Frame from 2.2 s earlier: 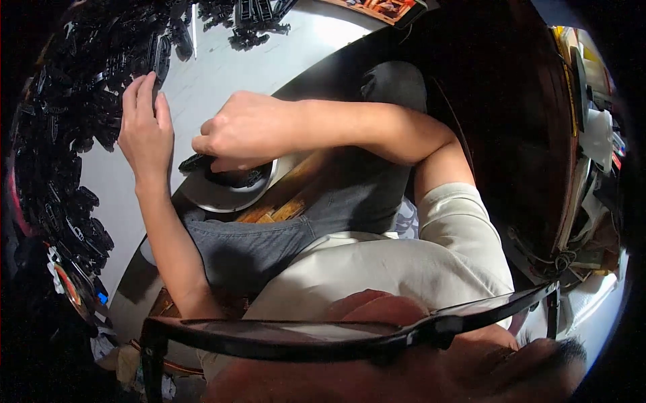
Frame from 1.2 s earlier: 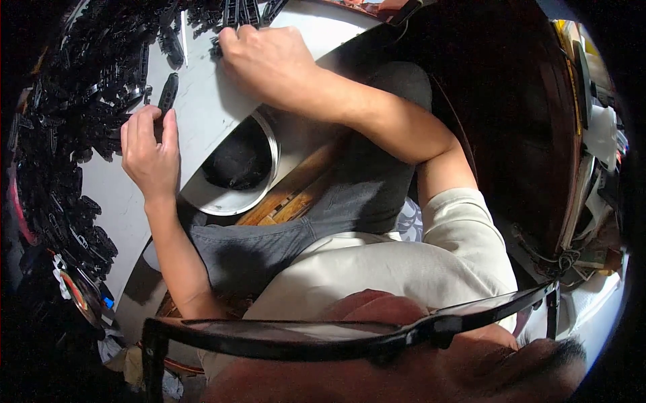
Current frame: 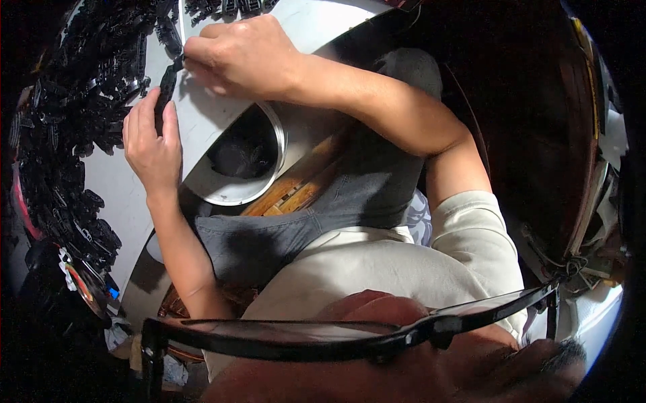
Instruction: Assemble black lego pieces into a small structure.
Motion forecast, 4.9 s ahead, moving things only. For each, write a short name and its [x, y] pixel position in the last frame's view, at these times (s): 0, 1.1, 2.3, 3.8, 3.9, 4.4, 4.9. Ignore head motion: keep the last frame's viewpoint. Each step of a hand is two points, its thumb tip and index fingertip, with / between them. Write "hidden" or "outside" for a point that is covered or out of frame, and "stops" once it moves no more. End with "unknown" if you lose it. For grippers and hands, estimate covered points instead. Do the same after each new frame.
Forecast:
long black plastic piece: [166, 89] [164, 95] [162, 97] [189, 141] [186, 137] [195, 134] [191, 126]
small black plastic clip: [179, 62] [188, 91] [181, 88] hidden hidden hidden hidden
left hand: [167, 105]/[157, 88] [168, 102]/[157, 90] [166, 108]/[154, 90] [189, 159]/[190, 134] [187, 154]/[186, 126] [184, 161]/[175, 127] [178, 152]/[181, 132]
right hand: [195, 67]/[203, 57] [210, 92]/[200, 83] [197, 92]/[188, 85] [199, 148]/[200, 130] [200, 141]/[198, 123] [203, 145]/[189, 122] [205, 145]/[192, 123]

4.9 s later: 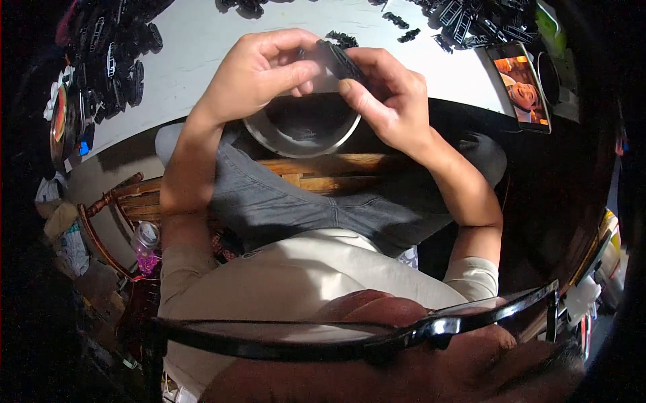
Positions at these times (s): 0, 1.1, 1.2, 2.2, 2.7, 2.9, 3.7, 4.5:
long black plastic piece: hidden hidden hidden hidden [267, 12] [278, 9] [321, 46] [333, 62]
small black plastic clip: hidden [345, 58] [344, 58] [345, 68] [331, 70] [325, 71] [359, 48] hidden
left hand: [314, 70]/[329, 57] [330, 48]/[352, 54] [331, 48]/[352, 55] [289, 33]/[297, 16] [266, 14]/outside [281, 16]/outside [331, 58]/[332, 34] [339, 72]/[351, 46]
right hand: [343, 88]/[346, 61] [353, 70]/[350, 55] [355, 67]/[349, 57] [350, 72]/[350, 71] [336, 90]/[340, 75] [335, 84]/[341, 72] [367, 52]/[361, 51] [367, 56]/[359, 59]

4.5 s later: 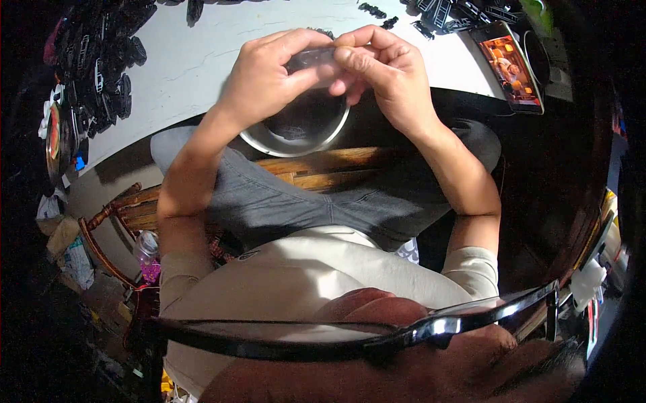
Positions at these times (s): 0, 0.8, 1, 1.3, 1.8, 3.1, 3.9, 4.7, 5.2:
long black plastic piece: [311, 58] [326, 54] [319, 63] hidden hidden hidden hidden hidden hidden
long black plastic piece: hidden hidden hidden hidden [252, 11] [297, 32] [305, 54] [311, 53] [291, 95]
small black plastic clip: hidden hidden hidden hidden [318, 35] [338, 29] hidden hidden hidden
left hand: [318, 68]/[328, 41] [320, 67]/[334, 44] [314, 73]/[331, 49] [234, 0]/outside [244, 16]/[244, 0] [301, 41]/[305, 21] [320, 61]/[327, 37] [299, 58]/[314, 43] outside
right hand: [343, 49]/[336, 52] [331, 64]/[341, 58] [327, 75]/[337, 68] [310, 103]/[322, 85] [330, 48]/[335, 36] [351, 29]/[343, 24] [334, 47]/[328, 52] [313, 69]/[326, 55] [300, 99]/[306, 77]

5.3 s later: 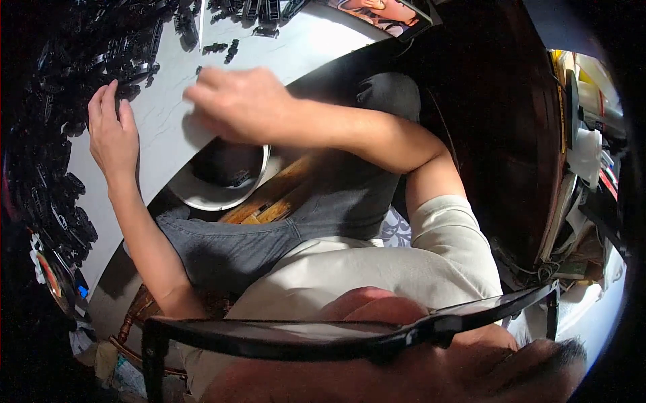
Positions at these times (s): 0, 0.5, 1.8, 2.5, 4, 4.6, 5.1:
long black plastic piece: [125, 95] [146, 100] [176, 101] [180, 113] [188, 111] hidden hidden
small black plastic clip: [200, 72] [200, 76] [186, 88] hidden hidden hidden hidden
left hand: [121, 100]/[114, 79] [144, 106]/[135, 94] [181, 110]/[175, 91] [185, 118]/[182, 99] [188, 122]/[193, 98] [140, 95]/[129, 74] [152, 104]/[145, 89]
right hand: [200, 126]/[196, 105] [209, 82]/[214, 71] [201, 67]/[198, 79] [203, 107]/[205, 102] [195, 117]/[213, 105] [241, 53]/[233, 41] [250, 58]/[252, 47]

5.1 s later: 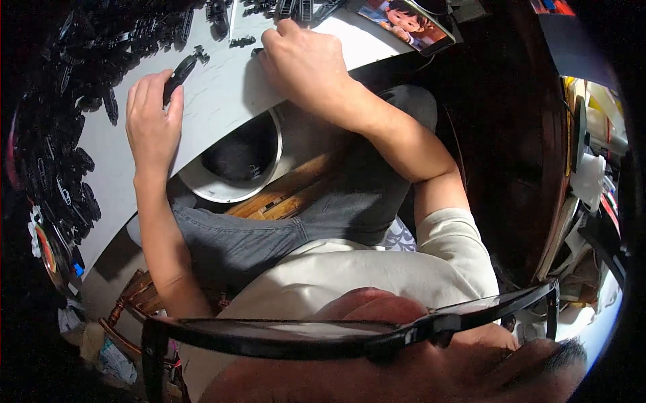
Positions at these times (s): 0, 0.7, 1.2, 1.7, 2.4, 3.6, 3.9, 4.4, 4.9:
long black plastic piece: [179, 77] [207, 87] [206, 95] [210, 95] hidden hidden hidden hidden hidden
small black plastic clip: [257, 52] [228, 73] hidden hidden hidden hidden hidden hidden hidden
long black plastic piece: hidden hidden [104, 113] [104, 113] [100, 107] [187, 92] [186, 98] [193, 99] [199, 102]
small black plastic clip: [242, 41] [242, 41] [242, 41] [242, 41] [242, 41] [226, 71] [220, 80] hidden hidden
left hand: [173, 89]/[168, 74] [210, 98]/[203, 80] [216, 101]/[212, 79] [220, 104]/[218, 85] [116, 92]/[98, 91] [197, 98]/[191, 81] [203, 99]/[195, 82] [210, 100]/[203, 83] [217, 103]/[211, 85]
right hand: [275, 56]/[279, 46] [233, 59]/[233, 69] [223, 80]/[222, 86] [223, 86]/[230, 84] [227, 126]/[234, 105] [232, 57]/[223, 71] [224, 65]/[218, 78] [222, 97]/[218, 86] [225, 79]/[225, 82]

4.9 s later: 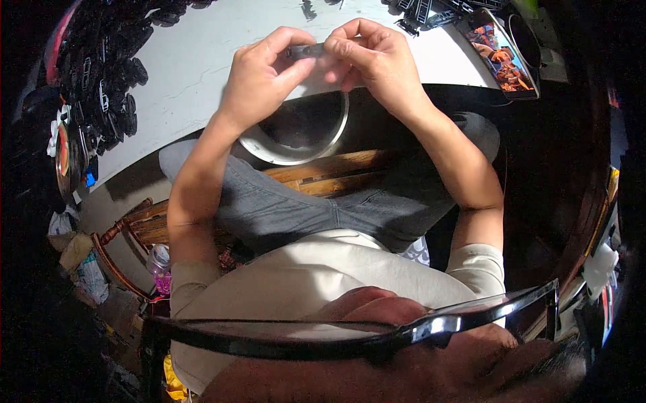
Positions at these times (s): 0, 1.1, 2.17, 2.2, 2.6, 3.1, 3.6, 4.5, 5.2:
bunch of black plastic pieces: hidden hidden outside outside outside [279, 2] [261, 9] outside outside
left hand: [310, 61]/[312, 41] [247, 19]/[245, 11] outside outside [307, 13]/outside [279, 39]/[265, 5] [280, 51]/[277, 33] [275, 55]/[273, 39] [277, 60]/[274, 45]
right hand: [331, 42]/[328, 45] [302, 66]/[317, 52] [333, 5]/outside [331, 5]/outside [341, 8]/outside [307, 17]/outside [312, 24]/[300, 1] [316, 40]/[326, 29] [317, 47]/[317, 35]

